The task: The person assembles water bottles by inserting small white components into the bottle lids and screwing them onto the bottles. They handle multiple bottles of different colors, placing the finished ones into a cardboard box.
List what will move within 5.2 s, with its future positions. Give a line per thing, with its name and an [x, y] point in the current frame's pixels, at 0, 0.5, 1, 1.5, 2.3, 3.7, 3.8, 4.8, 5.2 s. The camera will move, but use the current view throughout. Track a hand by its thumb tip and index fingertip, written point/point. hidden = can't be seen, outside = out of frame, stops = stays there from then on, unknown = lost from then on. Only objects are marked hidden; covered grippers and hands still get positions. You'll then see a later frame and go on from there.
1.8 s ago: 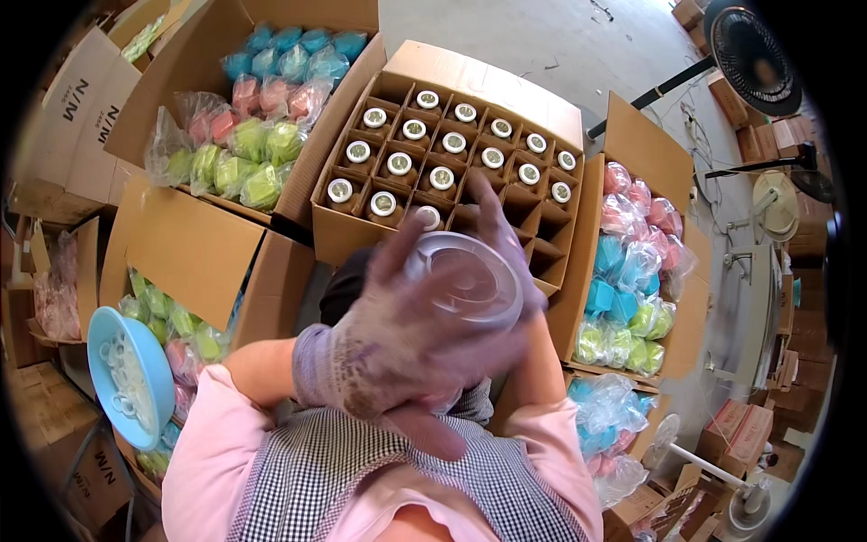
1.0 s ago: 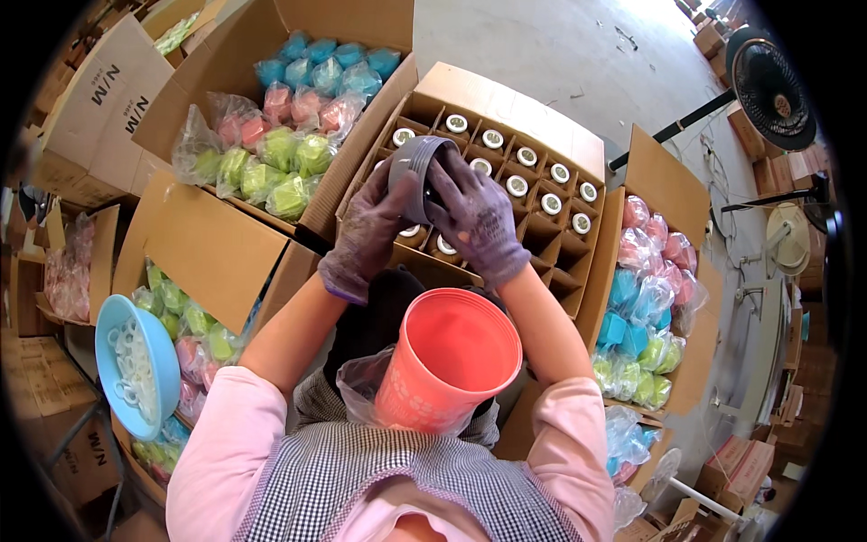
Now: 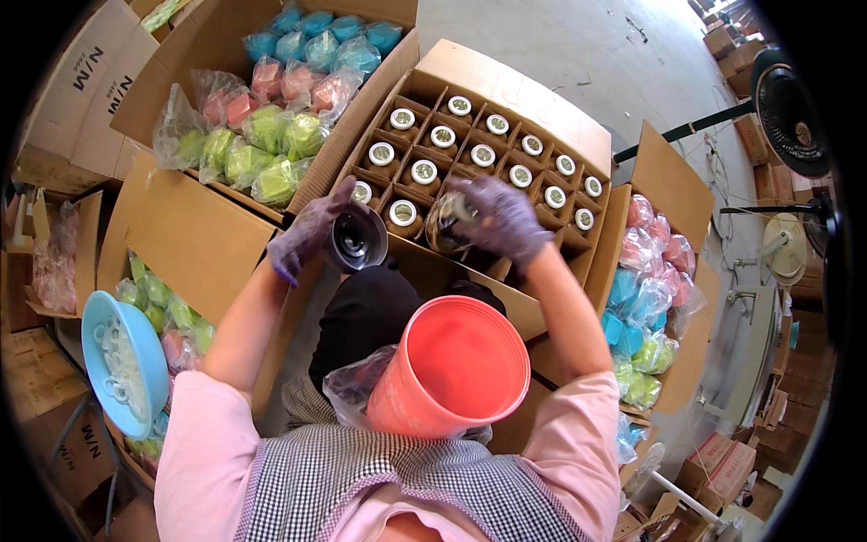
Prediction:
pink bottle body: [450, 369] [450, 369] [450, 369] [450, 369] [430, 379] [435, 395] [435, 395] [469, 423] [464, 428]
gray cap of pink bottle: [356, 237] hidden hidden hidden [373, 230] [464, 319] [464, 319] [523, 405] [520, 402]
silver glass liner: [452, 222] [491, 196] [543, 189] [631, 247] [451, 371] hidden hidden hidden hidden
left hand: [348, 188]/[361, 210] [415, 89]/[508, 111] [439, 74]/[529, 101] [555, 116]/[590, 151] [330, 229]/[367, 197] [403, 259]/[426, 211] [406, 262]/[429, 207] [447, 447]/[475, 401] [440, 450]/[460, 395]
right hand: [461, 228]/[451, 182] [521, 321]/[504, 291] [664, 232]/[691, 175] [614, 308]/[705, 213] [470, 389]/[445, 347] [585, 320]/[542, 284] [589, 308]/[547, 276] [499, 457]/[502, 410] [497, 443]/[492, 397]

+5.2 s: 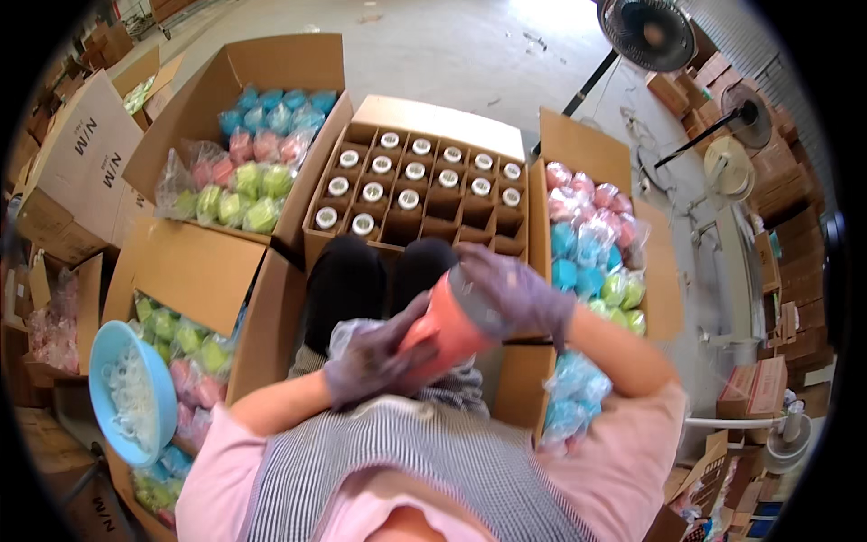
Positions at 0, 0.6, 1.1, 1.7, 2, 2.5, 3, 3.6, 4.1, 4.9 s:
pink bottle body: [440, 335] [422, 330] [422, 328] [366, 354] [366, 358] [368, 346] [368, 352] [371, 341] [359, 344] [409, 336]
gray cap of pink bottle: [480, 298] [459, 284] [457, 279] [404, 310] [387, 320] [378, 292] [383, 298] [381, 265] [361, 263] [452, 278]
left hand: [425, 356]/[423, 293] [416, 350]/[407, 289] [412, 336]/[400, 287] [378, 311]/[411, 292] [375, 314]/[413, 298] [378, 283]/[396, 262] [377, 296]/[399, 274] [381, 273]/[401, 255] [369, 253]/[365, 242] [400, 314]/[406, 282]
right hand: [467, 322]/[439, 265] [449, 300]/[425, 265] [447, 312]/[429, 239] [413, 370]/[451, 190] [387, 362]/[445, 206] [366, 322]/[425, 214] [363, 327]/[418, 226] [358, 294]/[415, 220] [333, 289]/[391, 227] [459, 333]/[426, 256]

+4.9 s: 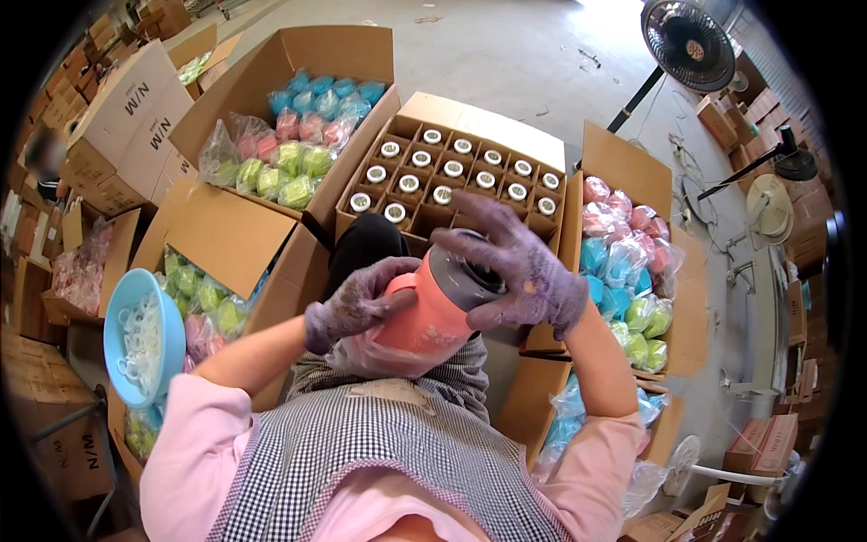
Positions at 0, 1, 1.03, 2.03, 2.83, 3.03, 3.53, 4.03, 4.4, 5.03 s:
pink bottle body: [417, 320] [369, 318] [372, 319] [366, 302] [263, 107] [236, 102] [265, 120] [277, 114] stops
gray cap of pink bottle: [469, 268] [420, 282] [420, 283] [441, 235] [222, 121] hidden hidden hidden hidden hidden
blue bottle body: [352, 108] [352, 108] [352, 108] [352, 108] [352, 108] [352, 108] [352, 108] [353, 114] [351, 126] [327, 99]
clear plastic bag of pink bottle: [379, 355] [379, 355] [379, 355] [395, 295] [271, 110] [232, 99] [263, 118] [283, 111] stops
clear plastic bag of blue bottle: hidden hidden hidden hidden hidden [348, 106] [348, 106] [350, 111] [341, 105] [323, 93]
left hand: [411, 295]/[425, 267] [378, 297]/[408, 265] [378, 299]/[408, 267] [349, 150]/[352, 129] [234, 133]/[243, 129] [234, 117]/[232, 117] [269, 139]/[264, 140] [373, 129]/[372, 129] [370, 129]/[367, 130] [309, 102]/[314, 101]
right hand: [463, 321]/[439, 235] [451, 275]/[422, 250] [456, 283]/[423, 261] [456, 257]/[463, 247] [348, 155]/[346, 160] [314, 188]/[315, 188] [368, 205]/[369, 205] [374, 194]/[377, 192] [383, 209]/[386, 203] [382, 208]/[386, 200]

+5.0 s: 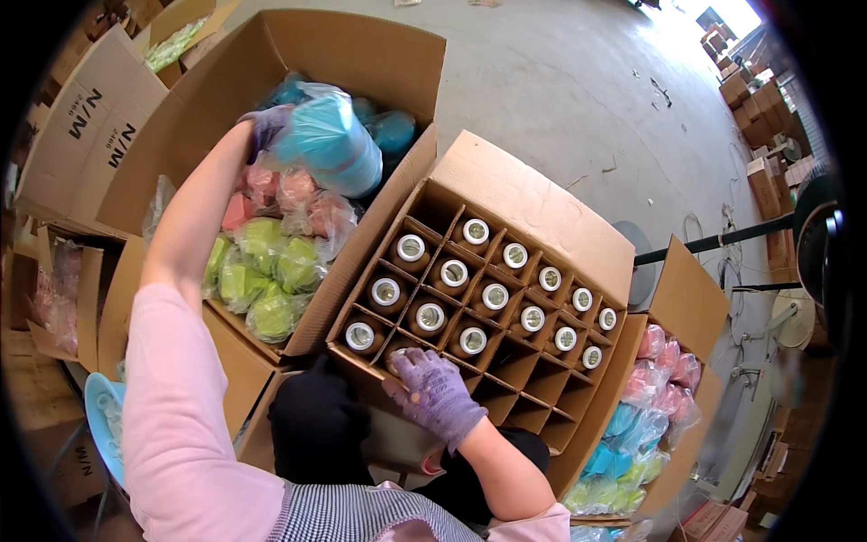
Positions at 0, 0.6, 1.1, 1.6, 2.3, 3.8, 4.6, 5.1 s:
blue bottle body: [329, 142] [397, 501] outside [432, 540] stops
gray cap of blue bottle: hidden [486, 507] [453, 536] outside outside [492, 532] [468, 364] [382, 347]
clear plastic bag of blue bottle: [322, 135] outside outside stops
left hand: [303, 137]/[314, 133] [375, 453]/[384, 440] [334, 491]/[344, 481] outside outside outside [462, 414]/[466, 341] [377, 324]/[388, 323]
right hand: [387, 385]/[395, 359] [498, 535]/[498, 480] [495, 529]/[458, 523] [521, 506]/[529, 460] outside/[572, 458] [599, 485]/[546, 437] [469, 372]/[478, 332] [469, 332]/[471, 304]

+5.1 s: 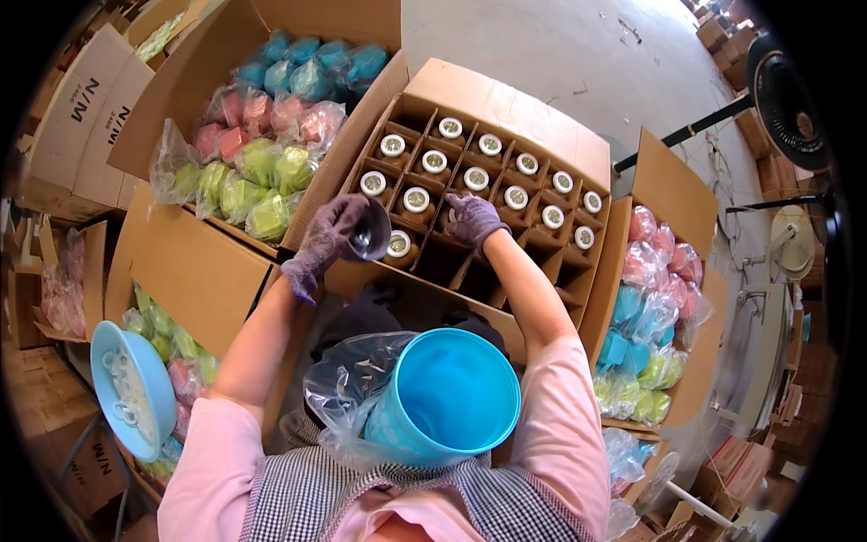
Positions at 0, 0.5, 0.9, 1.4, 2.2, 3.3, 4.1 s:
blue bottle body: [444, 400] [444, 400] [444, 400] [444, 400] [444, 400] [428, 433] [429, 445]
gray cap of blue bottle: [364, 228] [382, 239] [403, 252] [447, 280] [468, 330] [472, 382] [476, 389]
silver glass liner: [457, 217] [490, 204] [490, 237] [470, 430] [470, 430] hidden hidden
left hand: [356, 202]/[367, 205] [423, 131]/[514, 163] [386, 178]/[476, 133] [413, 287]/[443, 245] [454, 390]/[492, 309] [468, 434]/[504, 405] [462, 444]/[487, 399]
right hand: [452, 224]/[448, 198] [492, 271]/[496, 203] [642, 430]/[637, 268] [546, 368]/[532, 316] [521, 350]/[507, 330] [523, 310]/[452, 306] [548, 310]/[466, 305]

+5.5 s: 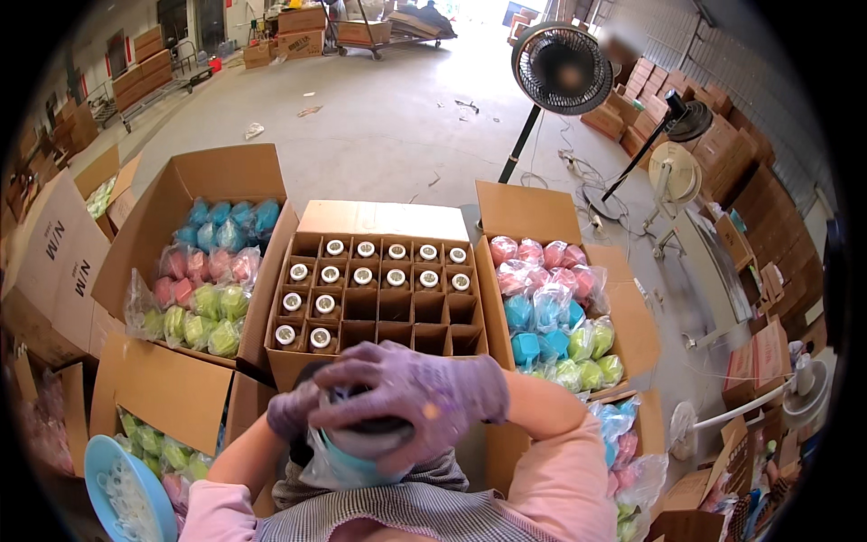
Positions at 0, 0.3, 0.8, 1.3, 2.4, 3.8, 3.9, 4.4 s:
blue bottle body: [359, 461] [389, 465] [389, 447] [351, 470] [346, 464] [348, 458] [331, 462] [369, 455]
gray cap of blue bottle: [366, 423] [431, 420] [419, 392] [386, 417] [368, 415] [374, 392] [342, 384] [370, 372]
clear plastic bag of blue bottle: [328, 465] [328, 465] [328, 465] [328, 465] [328, 465] [346, 471] [314, 440] [359, 423]
left hand: [348, 396]/[363, 369] [394, 469]/[381, 406] [398, 450]/[381, 402] [364, 458]/[350, 399] [352, 447]/[341, 402] [322, 440]/[325, 406] [251, 351]/[262, 334] [307, 403]/[309, 381]
right hand: [386, 465]/[317, 416] [433, 467]/[396, 402] [422, 442]/[387, 393] [411, 468]/[353, 400] [372, 440]/[341, 385] [390, 415]/[372, 371] [345, 450]/[337, 370] [382, 356]/[391, 359]

